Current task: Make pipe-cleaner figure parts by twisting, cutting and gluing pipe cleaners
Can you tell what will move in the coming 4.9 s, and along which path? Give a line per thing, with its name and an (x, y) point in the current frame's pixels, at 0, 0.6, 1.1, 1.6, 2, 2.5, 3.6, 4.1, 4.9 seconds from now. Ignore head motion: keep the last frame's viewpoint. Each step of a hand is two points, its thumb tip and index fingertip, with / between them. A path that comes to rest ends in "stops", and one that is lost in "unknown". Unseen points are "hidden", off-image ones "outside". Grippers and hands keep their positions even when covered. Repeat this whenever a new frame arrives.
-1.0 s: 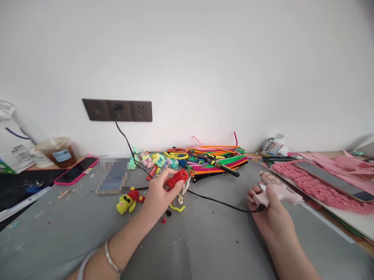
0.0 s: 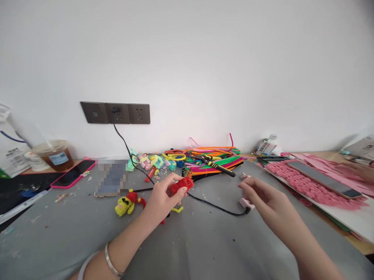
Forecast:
thick red pipe-cleaner roll: (182, 185) (186, 192) (193, 203) (196, 209) (197, 211) (196, 211) (193, 209) (194, 209) (198, 212)
black and yellow wire cutters: (213, 164) (213, 165) (224, 158) (246, 167) (235, 219) (234, 220) (232, 219) (232, 219) (235, 221)
left hand: (186, 188)/(185, 185) (191, 197)/(190, 193) (196, 207)/(197, 203) (199, 215)/(199, 211) (199, 217)/(200, 211) (199, 216)/(200, 209) (198, 213)/(198, 209) (198, 213)/(198, 211) (201, 212)/(203, 214)
right hand: (243, 186)/(244, 194) (217, 168)/(216, 166) (228, 162)/(227, 160) (253, 184)/(259, 186) (250, 252)/(248, 250) (246, 253)/(246, 254) (250, 250)/(246, 247) (250, 250)/(246, 247) (254, 251)/(249, 246)

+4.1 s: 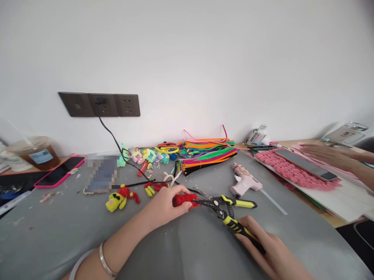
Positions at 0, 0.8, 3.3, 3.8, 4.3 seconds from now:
thick red pipe-cleaner roll: (186, 200) (189, 203) (194, 198) stops
left hand: (190, 204)/(190, 201) (192, 203)/(195, 204) (194, 212)/(191, 201) (201, 207)/(188, 201) (197, 210)/(192, 194)

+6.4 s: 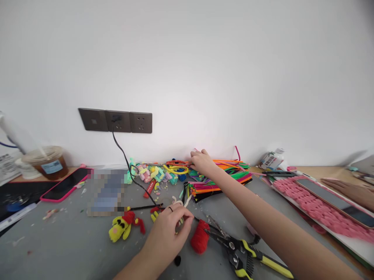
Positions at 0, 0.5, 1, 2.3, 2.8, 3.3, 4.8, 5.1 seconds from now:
pink hot glue gun: (252, 227) (252, 227) (252, 227) (252, 227) (252, 227) (252, 227) hidden (257, 208)
long pinkish-red pipe cleaner: (195, 152) (198, 145) (244, 97) hidden hidden hidden hidden hidden
left hand: (188, 216)/(192, 224) (188, 216)/(192, 223) (184, 211)/(188, 211) (182, 204)/(177, 217) (162, 181)/(156, 195) (173, 203)/(169, 206) (167, 193)/(163, 200) (168, 194)/(164, 201)
right hand: (187, 165)/(185, 159) (197, 136)/(196, 138) (229, 119)/(223, 122) (226, 174)/(224, 179) unknown

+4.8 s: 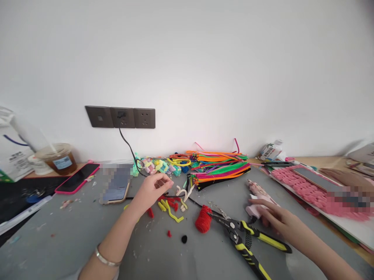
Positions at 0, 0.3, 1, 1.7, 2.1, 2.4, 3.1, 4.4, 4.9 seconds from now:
pink hot glue gun: hidden (256, 194) (258, 193) (271, 140) (241, 133) (233, 136) (214, 151) (209, 158) (208, 159)
short red pipe-cleaner piece: hidden hidden hidden hidden hidden hidden hidden (170, 181) (164, 172)
left hand: (173, 182)/(170, 188) (173, 183)/(170, 190) (174, 183)/(170, 190) (175, 183)/(174, 196) (175, 186)/(173, 198) (173, 187)/(174, 196) (166, 182)/(162, 188) (174, 181)/(171, 181) (166, 171)/(163, 172)

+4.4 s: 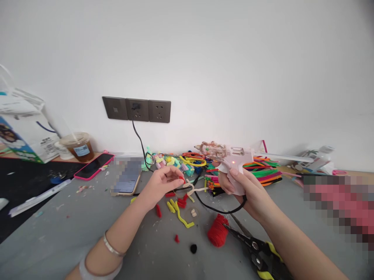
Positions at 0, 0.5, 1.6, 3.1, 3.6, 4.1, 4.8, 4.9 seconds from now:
pink hot glue gun: (231, 160) (229, 162) (226, 169) (222, 170) (222, 172) (223, 170) (218, 174) (218, 173)
short red pipe-cleaner piece: (182, 180) (175, 171) (177, 170) (205, 192) (205, 193) (200, 189) (204, 195) (204, 195)
left hand: (185, 182)/(183, 181) (178, 170)/(174, 170) (177, 171)/(175, 166) (195, 187)/(197, 191) (207, 199)/(203, 194) (201, 191)/(199, 189) (206, 198)/(201, 194) (207, 197)/(201, 194)
right hand: (230, 166)/(226, 179) (229, 168)/(231, 184) (228, 178)/(224, 193) (206, 192)/(208, 189) (206, 193)/(209, 191) (207, 190)/(209, 188) (205, 195)/(209, 194) (205, 194)/(208, 193)

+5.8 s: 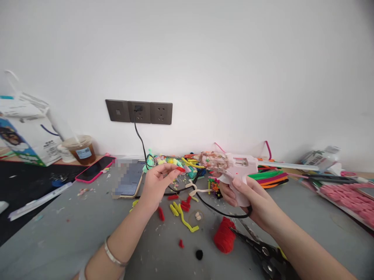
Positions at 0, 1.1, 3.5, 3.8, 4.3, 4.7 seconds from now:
pink hot glue gun: (235, 169) (225, 175) (305, 214) stops
short red pipe-cleaner piece: (181, 170) (182, 170) (181, 169) (178, 167) (179, 169) (189, 181)
small folded red pipe-cleaner piece: (186, 205) (186, 205) (186, 205) (186, 205) (185, 206) (206, 183)
left hand: (180, 170)/(179, 171) (180, 172)/(179, 171) (179, 170)/(178, 171) (177, 167)/(175, 168) (178, 169)/(177, 170) (190, 180)/(186, 183)
right hand: (231, 177)/(231, 191) (219, 184)/(236, 206) (259, 213)/(273, 231) (196, 198)/(192, 203) (191, 201)/(188, 205) (205, 183)/(208, 188)

